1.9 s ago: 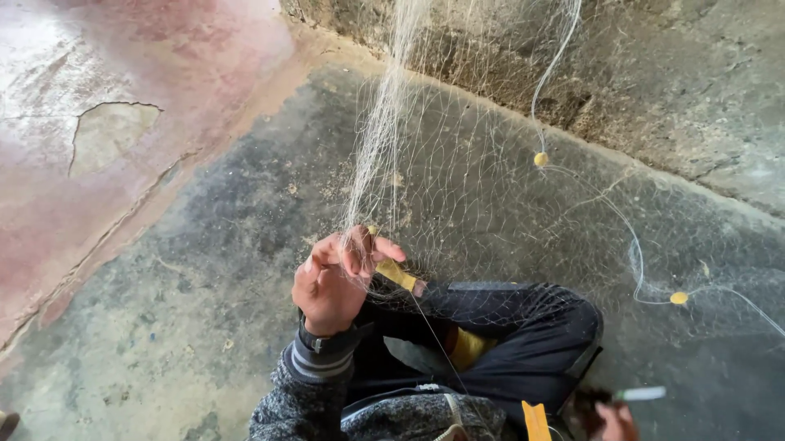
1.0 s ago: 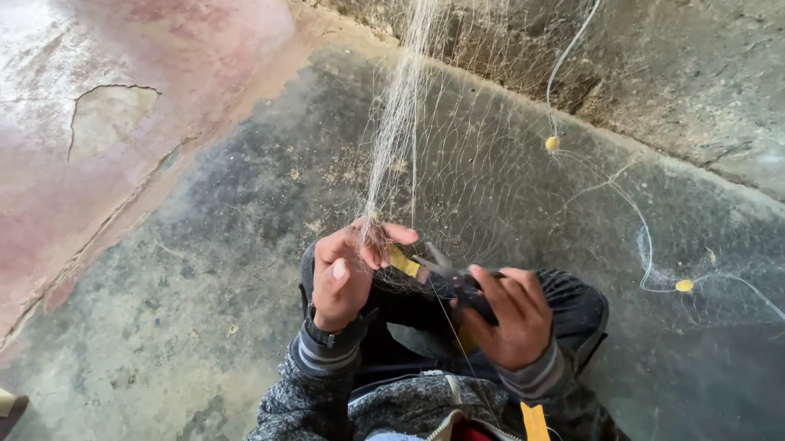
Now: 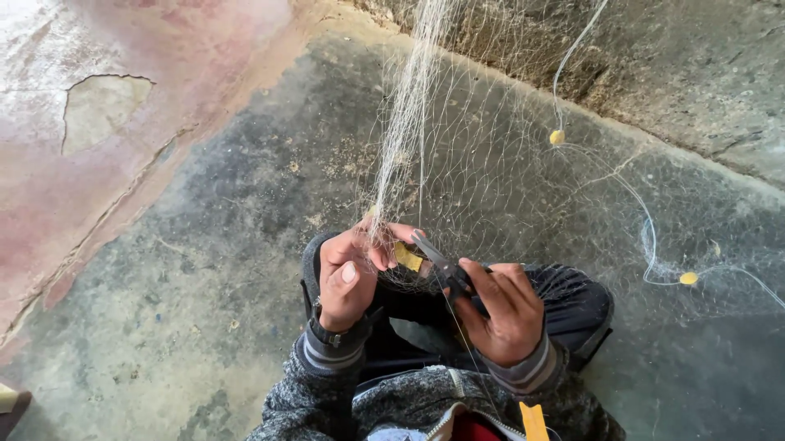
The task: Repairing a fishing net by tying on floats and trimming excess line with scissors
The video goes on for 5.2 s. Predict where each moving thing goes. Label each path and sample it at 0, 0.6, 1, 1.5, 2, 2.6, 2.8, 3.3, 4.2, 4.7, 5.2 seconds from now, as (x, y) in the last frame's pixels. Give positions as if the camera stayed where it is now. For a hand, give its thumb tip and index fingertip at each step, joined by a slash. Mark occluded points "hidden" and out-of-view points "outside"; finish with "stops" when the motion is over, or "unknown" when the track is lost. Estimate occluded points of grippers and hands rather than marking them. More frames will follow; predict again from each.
white fishing net with yellow floats: (442, 147) (440, 147) (442, 147) (426, 131) (429, 123) (456, 129) (458, 131) (437, 111) (420, 83) (419, 96) (418, 100)
black-handled scissors: (449, 269) (448, 269) (449, 271) (635, 287) (596, 417) hidden hidden hidden hidden hidden (624, 385)
left hand: (358, 266)/(384, 268) (357, 269)/(383, 271) (358, 271)/(384, 272) (305, 234)/(342, 229) (342, 191)/(351, 199) (373, 193)/(381, 207) (375, 201)/(383, 216) (334, 181)/(345, 196) (306, 145)/(318, 158) (312, 157)/(327, 167) (315, 160)/(334, 164)
right hand: (457, 296)/(467, 262) (453, 296)/(467, 263) (455, 301)/(465, 266) (617, 306)/(606, 290) (610, 391)/(634, 401) (607, 182)/(635, 156) (556, 106)/(586, 76) (560, 101)/(561, 102) (777, 201)/(770, 203) outside outside

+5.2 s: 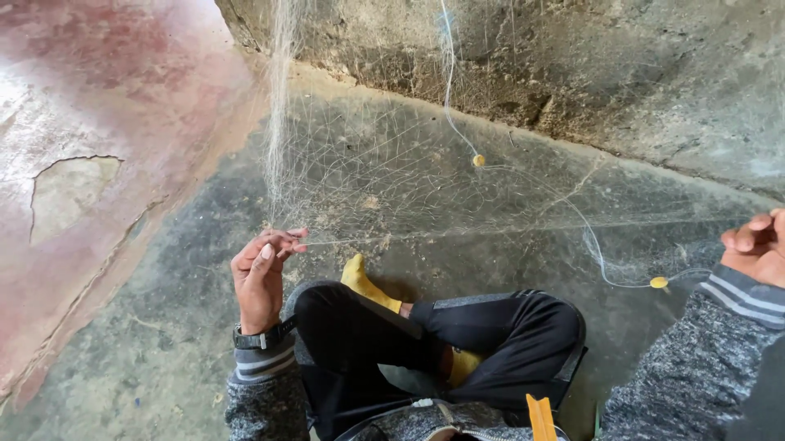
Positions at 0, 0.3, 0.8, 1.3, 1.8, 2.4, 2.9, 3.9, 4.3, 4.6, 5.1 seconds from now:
white fishing net with yellow floats: (374, 162) (377, 160) (378, 162) (375, 162) (383, 164) (380, 162) (365, 166) (358, 164) (356, 165) (361, 165) (350, 169)
yellow netting needle: (541, 420) (541, 420) (541, 420) (541, 420) (541, 420) (541, 420) (541, 420) (448, 153) (404, 126) (455, 120) (423, 126)
left hand: (273, 247)/(292, 246) (276, 248)/(293, 238) (277, 244)/(293, 241) (276, 244)/(292, 244) (289, 244)/(304, 248) (288, 245)/(302, 249) (289, 246)/(305, 250) (278, 259)/(290, 256) (292, 260)/(305, 256) (278, 263)/(291, 261) (269, 270)/(281, 264)
right hand: (762, 219)/(759, 219) outside/(781, 222) outside outside outside outside/(780, 224) (696, 396)/(679, 400) (441, 149)/(432, 146) (406, 122)/(395, 116) (455, 118)/(439, 113) (423, 124)/(408, 122)

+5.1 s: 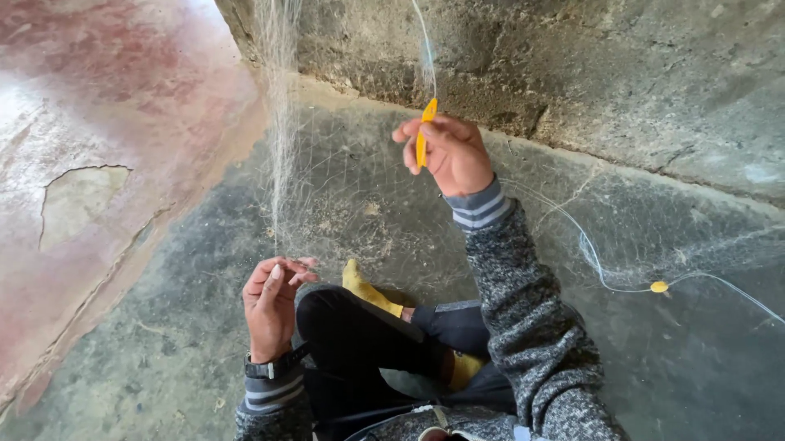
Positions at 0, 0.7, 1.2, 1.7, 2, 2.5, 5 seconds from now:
white fishing net with yellow floats: (356, 172) (376, 171) (385, 174) (388, 169) (391, 168) (397, 163) (405, 180)
yellow netting needle: (424, 132) (551, 167) (570, 234) (737, 243) (772, 291) outside hidden
left hand: (277, 270)/(289, 264) (271, 268)/(289, 245) (250, 257)/(282, 242) (269, 218)/(273, 221) (293, 199)/(274, 179) (276, 184)/(278, 182) (305, 254)/(259, 225)
right hand: (425, 128)/(411, 127) (549, 163)/(535, 166) (572, 233)/(553, 231) (735, 246)/(711, 246) outside/(756, 279) outside unknown

